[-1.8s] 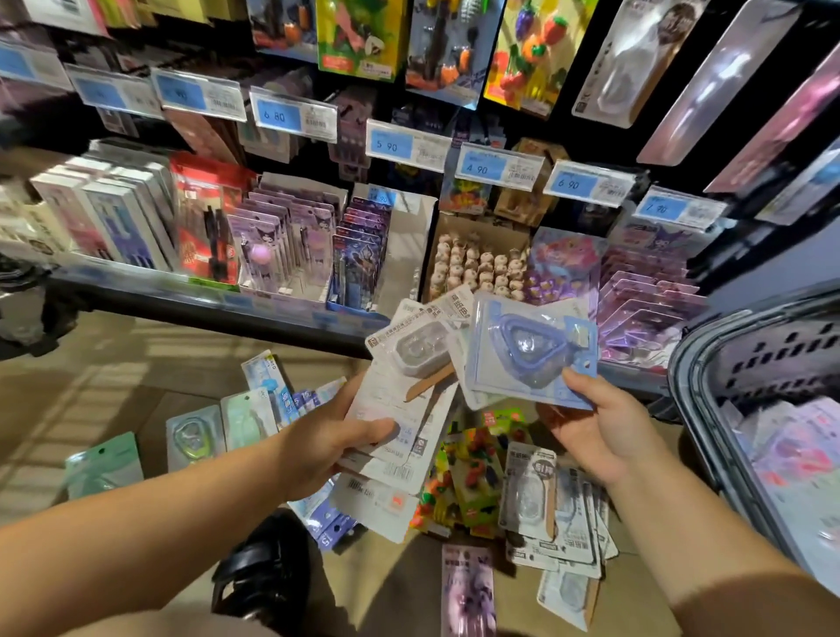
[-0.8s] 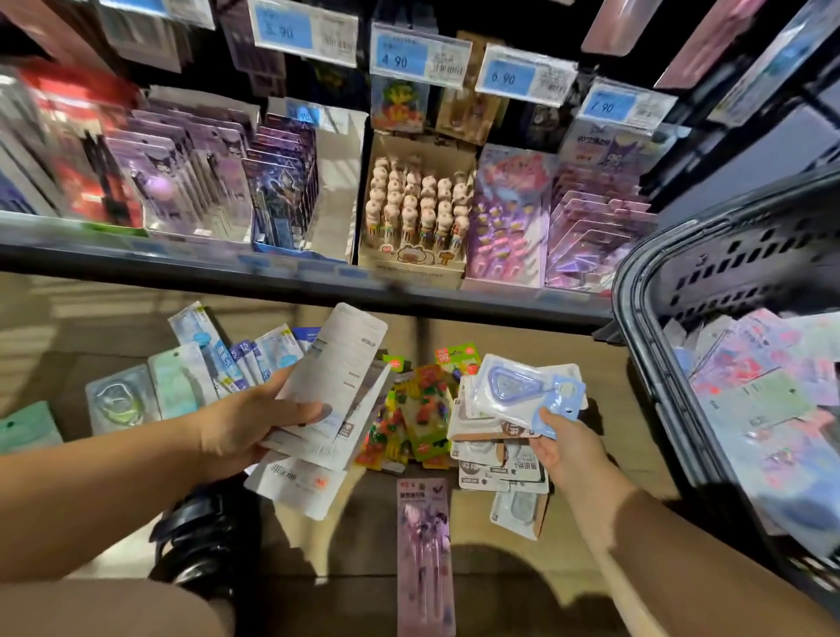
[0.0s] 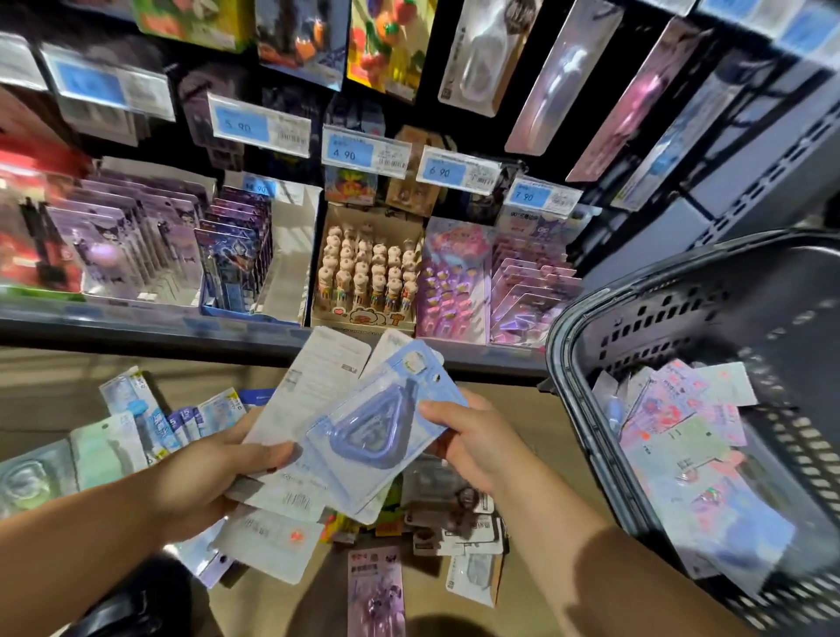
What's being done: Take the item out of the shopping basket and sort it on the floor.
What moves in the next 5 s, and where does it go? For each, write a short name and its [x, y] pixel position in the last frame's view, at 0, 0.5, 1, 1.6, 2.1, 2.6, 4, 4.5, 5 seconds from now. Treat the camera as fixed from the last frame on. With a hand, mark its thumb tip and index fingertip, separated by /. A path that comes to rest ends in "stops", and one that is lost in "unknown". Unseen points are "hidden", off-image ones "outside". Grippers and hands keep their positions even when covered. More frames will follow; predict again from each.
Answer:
blue triangular correction tape pack: [381, 427] [360, 393] [374, 386] [343, 407] [342, 431] [330, 425] [329, 413] [324, 419] [298, 387]
green-blue slim correction tape pack: [308, 489] [350, 474] [371, 458] [377, 473] hidden hidden [377, 462] [370, 445] [363, 428]
lilac slim correction tape pack: [304, 394] [310, 352] [298, 351] [285, 362] [336, 333] [363, 336] [339, 308] [344, 304] [361, 303]
pink cartoon two-pen pack: [269, 540] [292, 528] [291, 504] [289, 506] [275, 523] [293, 523] [295, 521] [305, 525] [310, 503]
left hand: [292, 474]/[316, 418] [323, 446]/[335, 400] [291, 408]/[302, 382] [289, 406]/[300, 383] [281, 398]/[305, 382] [293, 389]/[260, 351] [289, 390]/[297, 405] [285, 394]/[295, 404] [266, 365]/[256, 387]
right hand: [418, 408]/[404, 388] [390, 363]/[378, 343] [403, 360]/[393, 340] [363, 358]/[355, 339] [317, 385]/[351, 361] [306, 372]/[339, 367] [347, 362]/[336, 376] [338, 380]/[344, 368] [345, 367]/[355, 350]

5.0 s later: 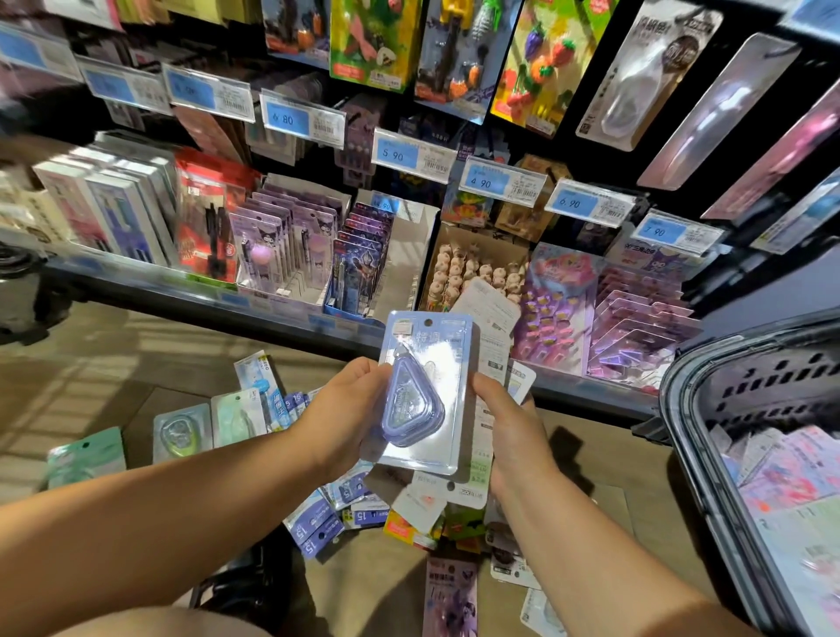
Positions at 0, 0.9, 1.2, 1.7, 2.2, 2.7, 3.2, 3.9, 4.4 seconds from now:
blue triangular correction tape pack: [420, 391] [242, 445] [199, 467] [149, 469] [94, 485] stops
green-blue slim correction tape pack: [475, 440] [418, 409] [392, 414] [368, 406] [352, 416] [378, 410] [380, 410] [351, 351] [414, 445]
lilac slim correction tape pack: [486, 322] [406, 318] [378, 316] [337, 332] [316, 336] [362, 314] [354, 311] [321, 307] [397, 418]
pink triangular correction tape pack: [520, 382] [462, 366] [428, 366] [400, 358] [381, 363] [417, 364] [431, 426] [415, 427] [449, 388]
pink cartoon two-pen pack: [423, 502] [377, 484] [351, 484] [335, 490] [322, 504] [377, 508] [406, 514] [418, 512] [391, 489]
left hand: [400, 368]/[390, 386] [182, 441]/[196, 461] [164, 496]/[166, 486] [102, 500]/[100, 486] [140, 424]/[141, 421] [369, 362]/[354, 333] [377, 366]/[364, 351] [352, 332]/[343, 301] [402, 421]/[410, 381]
right hand: [466, 380]/[472, 365] [405, 376]/[404, 359] [374, 383]/[374, 369] [351, 379]/[345, 364] [329, 389]/[326, 367] [365, 382]/[366, 357] [398, 375]/[400, 371] [414, 395]/[413, 403] [410, 387]/[409, 401]

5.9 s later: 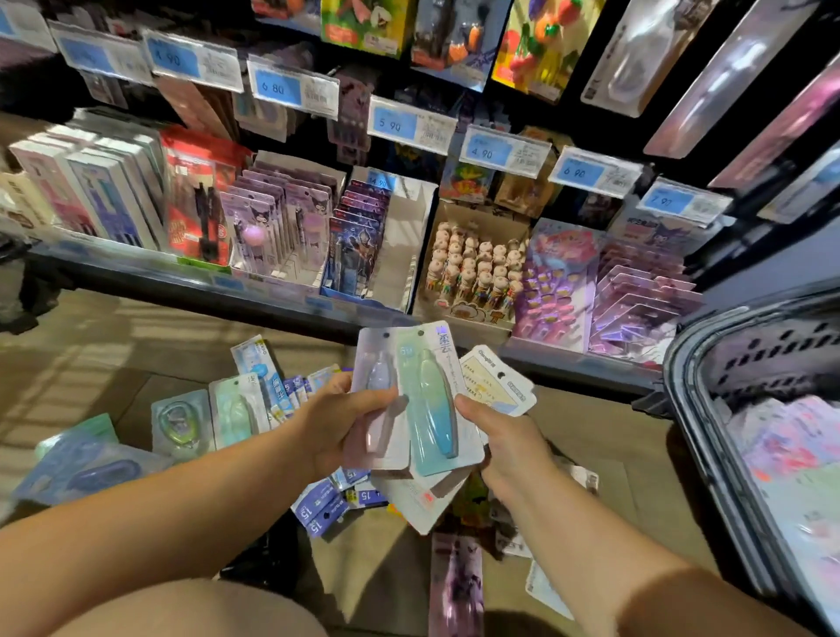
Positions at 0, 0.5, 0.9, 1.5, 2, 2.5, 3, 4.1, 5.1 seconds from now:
green-blue slim correction tape pack: [434, 398] [413, 541] [422, 548] [363, 419] [264, 407] [265, 422] [282, 414] stops
lilac slim correction tape pack: [375, 398] [367, 529] [376, 537] [333, 394] [224, 391] [234, 419] stops
pink triangular correction tape pack: [496, 384] [465, 609] [473, 610] [381, 483] [357, 418] [351, 414] [360, 399] [379, 375] [323, 378]
pink cartoon two-pen pack: [423, 496] outside outside [434, 545] [392, 490] [379, 482] [374, 471] [425, 396] [396, 380]
left hand: [395, 398]/[402, 389] [404, 548]/[399, 538] [401, 559]/[391, 551] [372, 418]/[355, 420] [284, 393]/[248, 404] [232, 440]/[186, 415] [373, 387]/[365, 354] [397, 381]/[399, 354] [349, 391]/[323, 360]
right hand: [451, 406]/[457, 384] [419, 559]/[446, 537] [428, 589]/[444, 548] [362, 449]/[379, 424] [362, 404]/[378, 389] [379, 401]/[373, 387] [369, 389]/[376, 368] [437, 321]/[413, 335] [401, 388]/[410, 370]

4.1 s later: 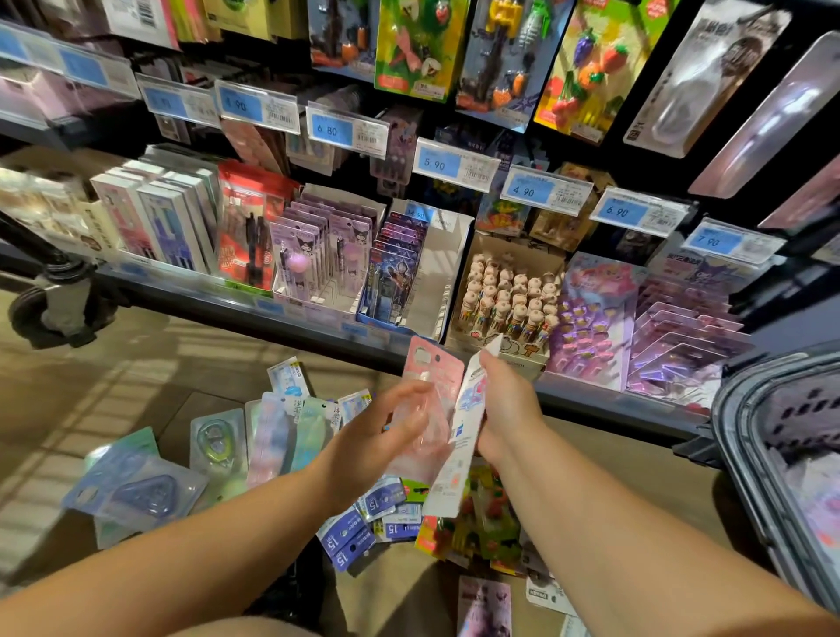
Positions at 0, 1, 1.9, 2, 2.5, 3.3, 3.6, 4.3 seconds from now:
green-blue slim correction tape pack: [312, 433] [312, 433] [312, 433] [312, 433] [312, 433] [312, 433] [293, 449] [300, 472]
pink triangular correction tape pack: [423, 410] [363, 407] [393, 529] [396, 532] [400, 521] [242, 453] [185, 460] [159, 446]
pink cartoon two-pen pack: [463, 431] [433, 412] [504, 635] outside outside stops
left hand: [433, 412]/[435, 385] [383, 419]/[358, 386] [389, 543]/[377, 473] [389, 545]/[379, 474] [402, 548]/[384, 487] [264, 469]/[257, 460] [216, 468]/[212, 466] [358, 383]/[349, 385]
right hand: [473, 352]/[447, 365] [434, 418]/[443, 400] outside/[511, 627] outside [462, 538]/[458, 540] [301, 481]/[295, 466] [287, 443]/[279, 430] [446, 388]/[438, 396]

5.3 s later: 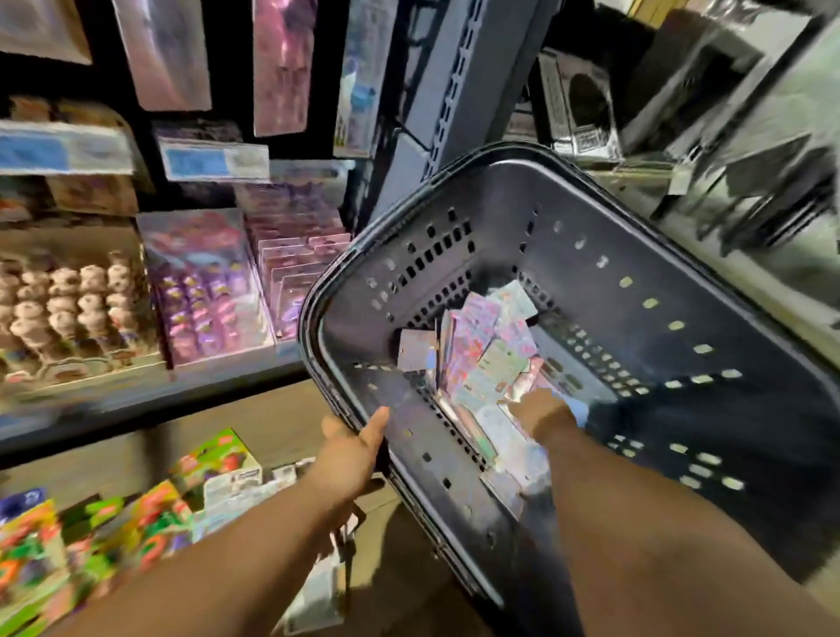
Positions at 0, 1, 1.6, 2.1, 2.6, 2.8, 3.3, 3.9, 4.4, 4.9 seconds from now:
black plastic shopping basket: [558, 374] [520, 377] [542, 366] [539, 359] [535, 360] [533, 360] [528, 361] [541, 358] [562, 366] [198, 447]
pink-green slim correction tape pack: hidden [477, 429] [477, 429] [477, 429] [477, 429] [471, 416] [476, 419] [482, 382] [447, 302] [309, 227]
blue triangular correction tape pack: [570, 410] [557, 420] [520, 425] [510, 423] [495, 406] [490, 408] [497, 411] [520, 387] [497, 321] [393, 264]
pink cartoon two-pen pack: hidden hidden hidden hidden [498, 381] [491, 381] [491, 378] [522, 346] [510, 269] [403, 200]
pale blue-backed correction tape pack: [514, 447] [514, 447] hidden hidden hidden hidden hidden [516, 442] [467, 389] [358, 387]
left hand: [384, 406]/[362, 422] [379, 389]/[356, 409] [388, 395]/[362, 396] [390, 397]/[373, 402] [394, 395]/[374, 407] [394, 393]/[375, 403] [395, 395]/[373, 403] [392, 393]/[370, 408] [380, 399]/[364, 396] [343, 278]/[290, 232]
right hand: [510, 400]/[518, 409] [531, 450]/[579, 451] [519, 445]/[552, 420] [527, 415]/[582, 415] [481, 415]/[522, 405] [470, 434]/[515, 392] [491, 444]/[521, 388] [501, 411]/[533, 375] [465, 339]/[514, 303] [332, 310]/[398, 262]

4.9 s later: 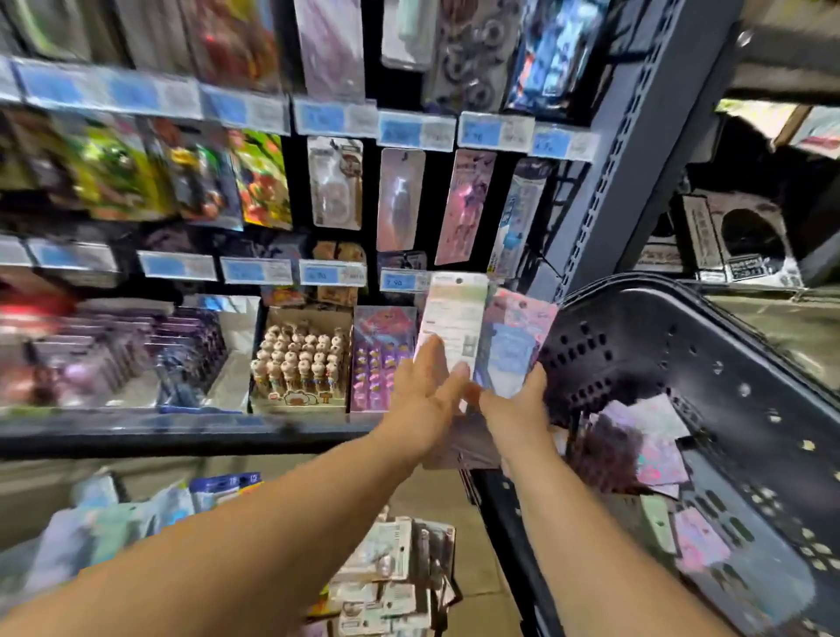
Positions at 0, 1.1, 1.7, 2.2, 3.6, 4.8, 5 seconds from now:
pink-green slim correction tape pack: [450, 328] [206, 481] [115, 555] [36, 574] [15, 582] stops
blue triangular correction tape pack: [507, 360] [295, 455] [273, 501] [235, 504] [179, 539] [238, 521] [241, 509]
pink cartoon two-pen pack: [522, 315] [298, 386] [270, 437] [222, 437] [290, 539] outside outside
pale blue-backed correction tape pack: [466, 447] [286, 528] [246, 547] [204, 557] [129, 541] [193, 550] [190, 533]
left hand: [464, 363]/[440, 330] [198, 512]/[222, 497] [112, 587]/[115, 581] [46, 603]/[43, 603] [182, 550]/[179, 545] [159, 514]/[221, 508] [172, 505]/[220, 499]
right hand: [456, 384]/[513, 359] [275, 432]/[320, 408] [247, 488]/[284, 468] [200, 495]/[246, 465] [317, 528]/[305, 535] [230, 534]/[249, 512] [241, 520]/[249, 507]

